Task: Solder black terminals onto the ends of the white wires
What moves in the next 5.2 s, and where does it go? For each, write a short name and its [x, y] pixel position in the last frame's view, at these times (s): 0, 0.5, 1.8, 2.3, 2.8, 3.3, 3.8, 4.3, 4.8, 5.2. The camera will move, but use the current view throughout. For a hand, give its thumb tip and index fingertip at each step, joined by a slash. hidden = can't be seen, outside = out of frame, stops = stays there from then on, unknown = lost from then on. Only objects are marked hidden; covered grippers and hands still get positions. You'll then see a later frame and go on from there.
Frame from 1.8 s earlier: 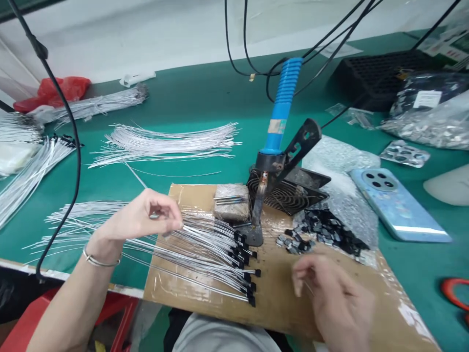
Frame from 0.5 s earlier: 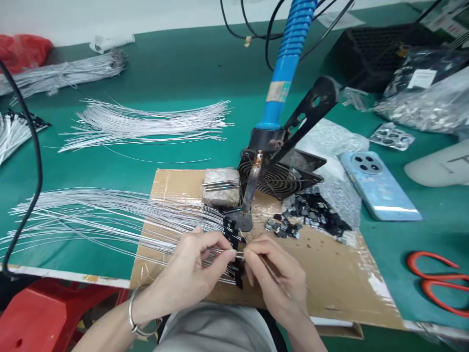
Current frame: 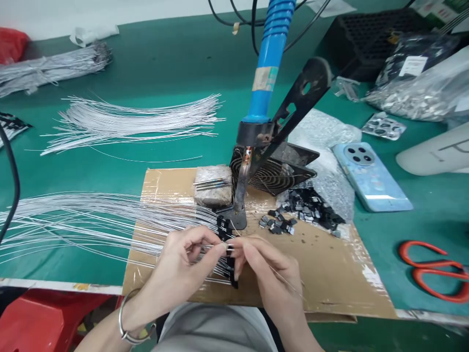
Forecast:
right hand: [244, 245]/[230, 244] [236, 254]/[230, 248] [241, 247]/[232, 244] [246, 245]/[233, 242] [240, 243]/[233, 250] [240, 241]/[237, 254] [241, 242]/[235, 250] [236, 246]/[231, 246] [240, 246]/[236, 253] [241, 247]/[235, 253]

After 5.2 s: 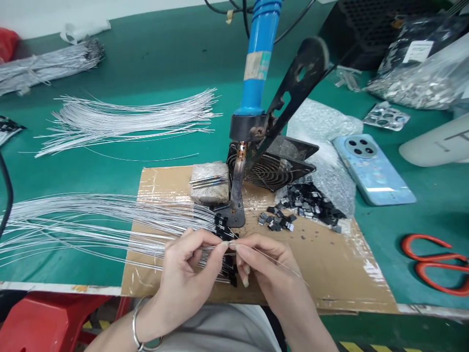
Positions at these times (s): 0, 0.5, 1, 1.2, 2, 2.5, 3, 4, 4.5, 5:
small bunch of white wires: [132, 241] [133, 240] [133, 241] [134, 241] [136, 236] [138, 232] [139, 232] [139, 237] [140, 232] [140, 229]
thin solder wire: [274, 259] [280, 269] [310, 262] [317, 264] [293, 264] [285, 265] [286, 265] [283, 271] [280, 257] [279, 251]
small black terminal: hidden [270, 225] [270, 225] [273, 226] [246, 239] [236, 240] [236, 241] [234, 227] [231, 218] [230, 215]
left hand: [221, 244]/[223, 258] [221, 240]/[224, 252] [220, 237]/[223, 242] [220, 238]/[223, 244] [221, 235]/[223, 241] [228, 237]/[229, 249] [229, 238]/[229, 250] [227, 226]/[229, 234] [227, 219]/[229, 226] [226, 216]/[229, 223]
right hand: [238, 247]/[232, 252] [252, 244]/[235, 243] [274, 230]/[275, 224] [278, 230]/[279, 227] [248, 234]/[246, 235] [240, 235]/[239, 236] [240, 235]/[240, 237] [260, 239]/[266, 261] [257, 226]/[262, 249] [255, 224]/[261, 243]

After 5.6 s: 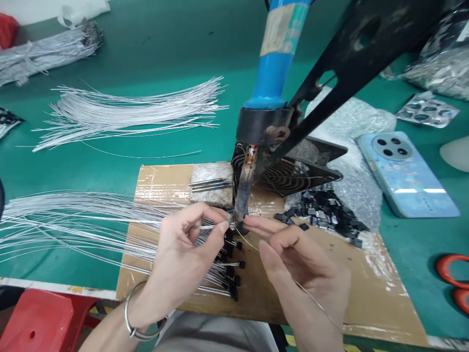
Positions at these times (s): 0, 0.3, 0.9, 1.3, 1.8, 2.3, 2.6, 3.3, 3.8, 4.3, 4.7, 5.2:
right hand: [262, 238]/[268, 264] [261, 238]/[268, 265] [260, 238]/[264, 263] [260, 237]/[266, 262] [257, 239]/[264, 263] [257, 239]/[264, 262] [257, 238]/[265, 262] [257, 238]/[264, 261] [255, 238]/[264, 261] [254, 239]/[262, 261] stops

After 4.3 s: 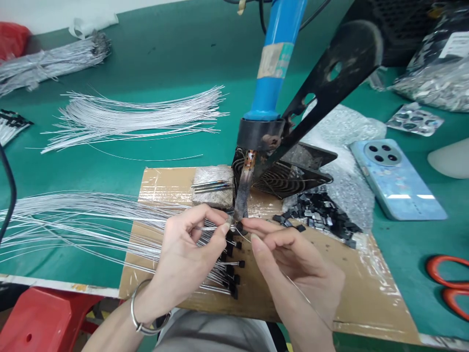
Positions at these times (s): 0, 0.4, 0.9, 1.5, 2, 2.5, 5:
small bunch of white wires: [134, 242] [134, 242] [134, 243] [134, 243] [135, 244] [134, 244] [130, 184]
thin solder wire: [281, 272] [281, 272] [279, 271] [277, 271] [277, 271] [276, 272] [295, 296]
left hand: [227, 226]/[229, 234] [227, 224]/[229, 233] [226, 226]/[229, 234] [226, 227]/[229, 235] [226, 226]/[230, 236] [226, 228]/[229, 237] [159, 234]/[154, 244]
right hand: [253, 237]/[261, 258] [254, 238]/[259, 258] [251, 240]/[260, 258] [250, 241]/[258, 256] [250, 242]/[257, 257] [249, 243]/[253, 255] [302, 266]/[280, 268]

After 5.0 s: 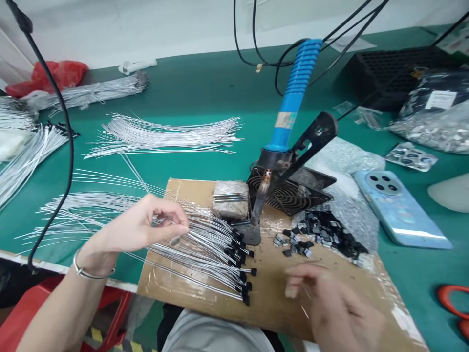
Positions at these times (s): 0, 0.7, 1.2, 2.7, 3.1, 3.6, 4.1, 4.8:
small bunch of white wires: [145, 188] [145, 210] [160, 220] [163, 227] [163, 227] [162, 232] stops
thin solder wire: [306, 298] [294, 298] [287, 290] [289, 276] [290, 276] [287, 280] [293, 279] [292, 278]
left hand: [189, 228]/[184, 238] [209, 251]/[203, 264] [240, 263]/[240, 276] [243, 258]/[238, 267] [242, 255]/[238, 264] [244, 254]/[240, 263] [250, 251]/[239, 260] [240, 253]/[239, 262]
right hand: [311, 271]/[292, 273] [248, 268]/[250, 284] [254, 268]/[252, 281] [256, 260]/[251, 264] [257, 260]/[250, 262] [257, 259]/[251, 259] [271, 255]/[252, 249] [255, 257]/[250, 261]

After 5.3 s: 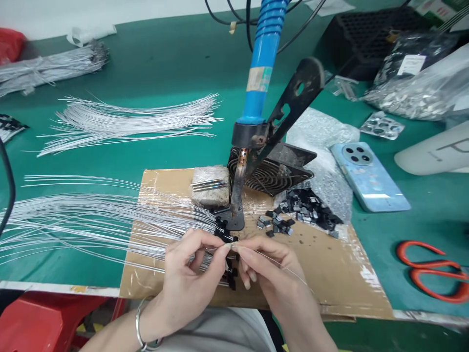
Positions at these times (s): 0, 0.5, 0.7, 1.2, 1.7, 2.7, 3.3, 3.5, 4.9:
small bunch of white wires: [132, 240] [133, 239] [132, 240] [133, 240] [135, 238] [137, 233] [138, 235] [139, 234] [139, 230]
thin solder wire: [278, 264] [275, 266] [327, 278] [319, 276] [305, 267] [279, 269] [274, 253] [279, 263] [275, 257]
small black terminal: [270, 234] [270, 234] [270, 234] [271, 236] [266, 241] [238, 244] [234, 230] [233, 226] [231, 216]
left hand: [221, 247]/[224, 256] [220, 242]/[220, 248] [219, 238]/[221, 240] [222, 239]/[222, 244] [226, 240]/[226, 246] [232, 242]/[231, 251] [227, 231]/[228, 238] [228, 227]/[227, 234] [224, 219]/[224, 223]
right hand: [240, 249]/[233, 253] [252, 243]/[236, 244] [293, 238]/[275, 231] [273, 239]/[276, 246] [266, 238]/[265, 236] [242, 238]/[238, 242] [274, 237]/[278, 264] [264, 236]/[267, 257] [250, 227]/[257, 246]

